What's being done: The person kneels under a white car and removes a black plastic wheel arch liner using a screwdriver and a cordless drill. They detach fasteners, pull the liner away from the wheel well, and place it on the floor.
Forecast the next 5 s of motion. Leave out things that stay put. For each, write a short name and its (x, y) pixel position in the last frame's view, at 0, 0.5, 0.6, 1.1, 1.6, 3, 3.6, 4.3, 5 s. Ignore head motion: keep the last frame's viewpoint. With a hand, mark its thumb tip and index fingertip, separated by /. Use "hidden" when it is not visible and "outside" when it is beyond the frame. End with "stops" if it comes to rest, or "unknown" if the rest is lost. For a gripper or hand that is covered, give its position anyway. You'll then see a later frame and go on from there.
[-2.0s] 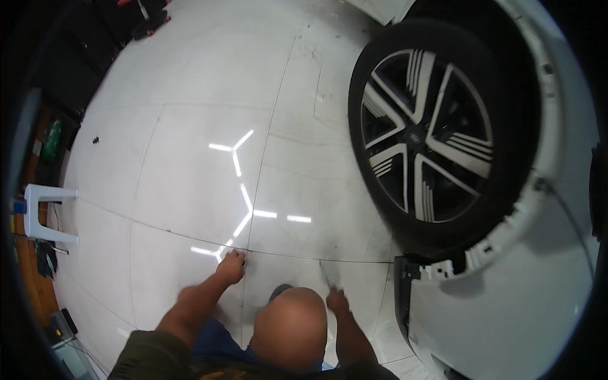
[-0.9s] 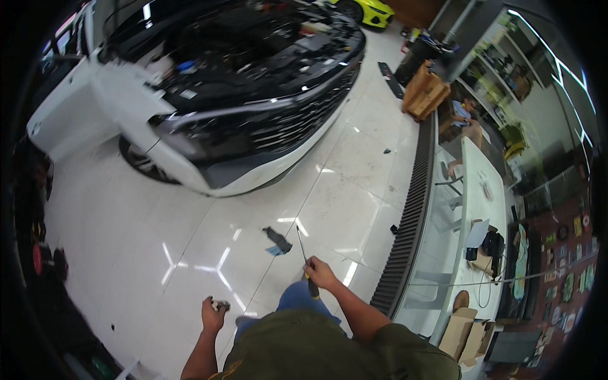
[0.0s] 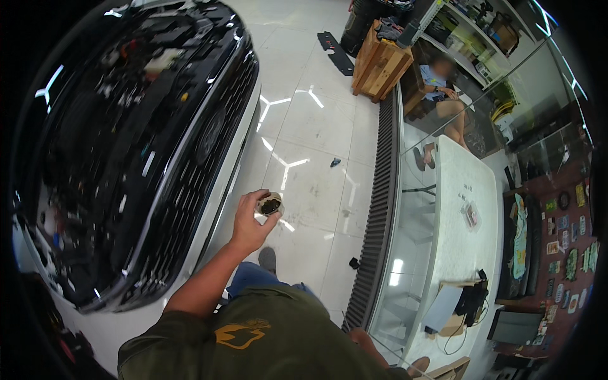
small jar of fasteners: (271, 205) (354, 71) (349, 54) (313, 15) outside (391, 3) outside stops
yellow and black screwdriver: (330, 279) (372, 222) (384, 192) (369, 68) (354, 26) (353, 10) outside outside outside
left hand: (276, 215)/(267, 192) (353, 81)/(351, 64) (348, 64)/(344, 49) (315, 20)/(309, 14) outside (389, 4)/(391, 3) outside outside outside
right hand: (348, 334)/(350, 333) (371, 221)/(370, 223) (384, 191)/(384, 193) (368, 68)/(368, 70) (351, 25)/(352, 28) (351, 8)/(354, 13) outside outside/(376, 0) outside

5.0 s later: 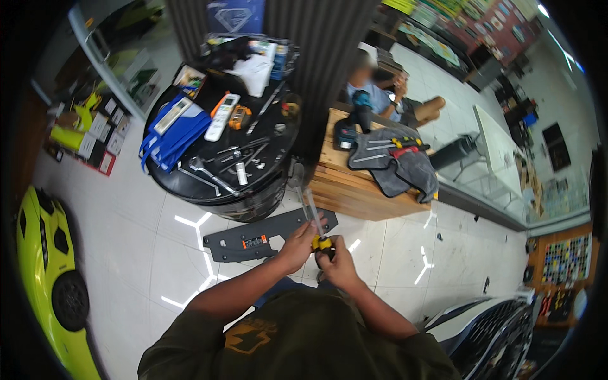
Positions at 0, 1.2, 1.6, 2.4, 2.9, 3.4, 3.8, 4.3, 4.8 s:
small jar of fasteners: (290, 107) (271, 104) (401, 105) (514, 229) (523, 216) (537, 230) (543, 244) (541, 268) (533, 291)
yellow and black screwdriver: (316, 237) hidden (429, 289) (436, 321) (475, 283) (478, 282) (509, 283) (503, 271) (516, 294)
yellow and black screwdriver: (325, 241) hidden (427, 293) (431, 324) (471, 286) (475, 284) (507, 284) (511, 289) (515, 293)
left hand: (312, 224)/(320, 218) (285, 106)/(268, 99) (405, 114)/(396, 87) (515, 232)/(522, 225) (524, 220)/(527, 216) (536, 233)/(540, 231) (543, 244)/(547, 243) (541, 267)/(542, 270) (535, 289)/(534, 292)
right hand: (316, 254)/(325, 243) (407, 315)/(406, 317) (428, 290)/(430, 290) (435, 319)/(433, 323) (476, 281)/(472, 286) (480, 280)/(476, 282) (510, 279)/(507, 283) (505, 270)/(501, 272) (518, 292)/(514, 294)

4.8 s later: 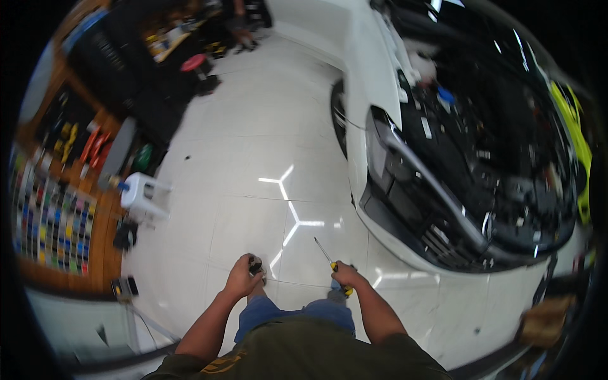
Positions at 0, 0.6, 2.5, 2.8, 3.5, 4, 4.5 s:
small jar of fasteners: (255, 265) (294, 213) hidden hidden hidden hidden hidden
yellow and black screwdriver: (334, 266) (334, 253) hidden hidden hidden hidden hidden
yellow and black screwdriver: (337, 270) (339, 268) (493, 335) (509, 310) (559, 271) (562, 239) (591, 231)
left hand: (262, 274)/(252, 258) (290, 218)/(289, 211) (506, 330)/(502, 335) (512, 313)/(506, 313) (563, 268)/(558, 270) (564, 241)/(560, 240) (593, 225)/(592, 229)
right hand: (335, 275)/(339, 267) (336, 264)/(339, 265) outside outside unknown

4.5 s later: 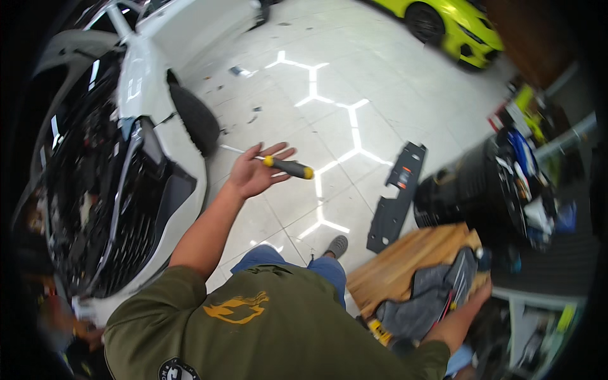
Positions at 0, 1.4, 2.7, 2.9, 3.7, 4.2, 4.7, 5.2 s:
yellow and black screwdriver: (270, 161) (214, 333) hidden hidden outside (146, 374) (146, 361) (135, 353)
blue and black cordless drill: (485, 258) (272, 227) (182, 309) (166, 315) (145, 324) (135, 320) (126, 305) (170, 330)
left hand: (262, 147)/(287, 147) (216, 326)/(215, 324) (261, 376)/(269, 374) outside outside (145, 373)/(146, 372) (146, 360)/(146, 359) (136, 352)/(136, 352)
right hand: (492, 274)/(488, 270) (271, 234)/(267, 228) (185, 312)/(184, 308) (167, 316)/(167, 313) (149, 324)/(149, 319) (141, 323)/(138, 317) (126, 307)/(125, 303) (172, 326)/(174, 325)

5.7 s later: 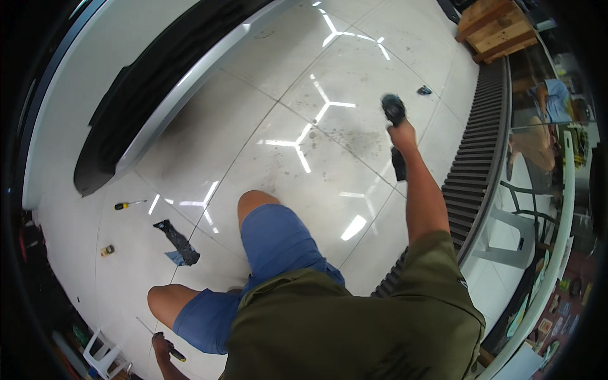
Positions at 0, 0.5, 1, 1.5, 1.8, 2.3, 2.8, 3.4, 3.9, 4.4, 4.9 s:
yellow and black screwdriver: (161, 341) (147, 326) hidden hidden hidden (182, 185) (187, 160) (151, 215) (172, 287) (163, 275) (140, 170)
blue and black cordless drill: (397, 133) (399, 113) (292, 91) (301, 46) (253, 80) (210, 127) (240, 87) (213, 96) (203, 100) stops
left hand: (160, 335)/(162, 333) (157, 312)/(158, 312) (152, 281)/(149, 278) (144, 269)/(137, 265) (142, 290)/(134, 283) (187, 190)/(187, 178) (194, 170)/(196, 154) (153, 207)/(150, 199) (167, 282)/(162, 280) (160, 327)/(161, 325) (124, 197)/(117, 209)
right hand: (389, 129)/(393, 125) (393, 103)/(396, 105) (288, 78)/(289, 80) (299, 36)/(297, 38) (247, 71)/(247, 74) (200, 124)/(201, 127) (240, 82)/(236, 85) (220, 89)/(221, 94) (191, 211)/(183, 206) (167, 249)/(160, 255) (146, 174)/(146, 171)

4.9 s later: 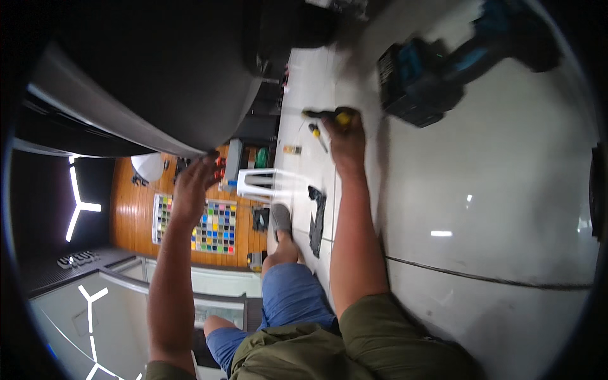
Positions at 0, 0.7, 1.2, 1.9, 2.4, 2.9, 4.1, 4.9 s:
yellow and black screwdriver: (317, 135) (317, 135) (317, 135) hidden hidden (298, 135) (323, 92) (348, 75)
yellow and black screwdriver: (321, 115) (317, 87) (325, 77) (318, 118) (324, 104) (334, 121) stops
left hand: (210, 165)/(222, 163) (288, 84)/(295, 81) (284, 66)/(294, 63) (282, 140)/(283, 140) (330, 153)/(331, 157) (266, 154)/(272, 151) (267, 71)/(273, 72) (286, 60)/(297, 63)
right hand: (323, 127)/(337, 120) (347, 93)/(342, 94) (358, 92)/(357, 85) (318, 136)/(322, 133) (319, 117)/(324, 109) (311, 115)/(322, 119) (364, 88)/(366, 93) (377, 74)/(371, 72)

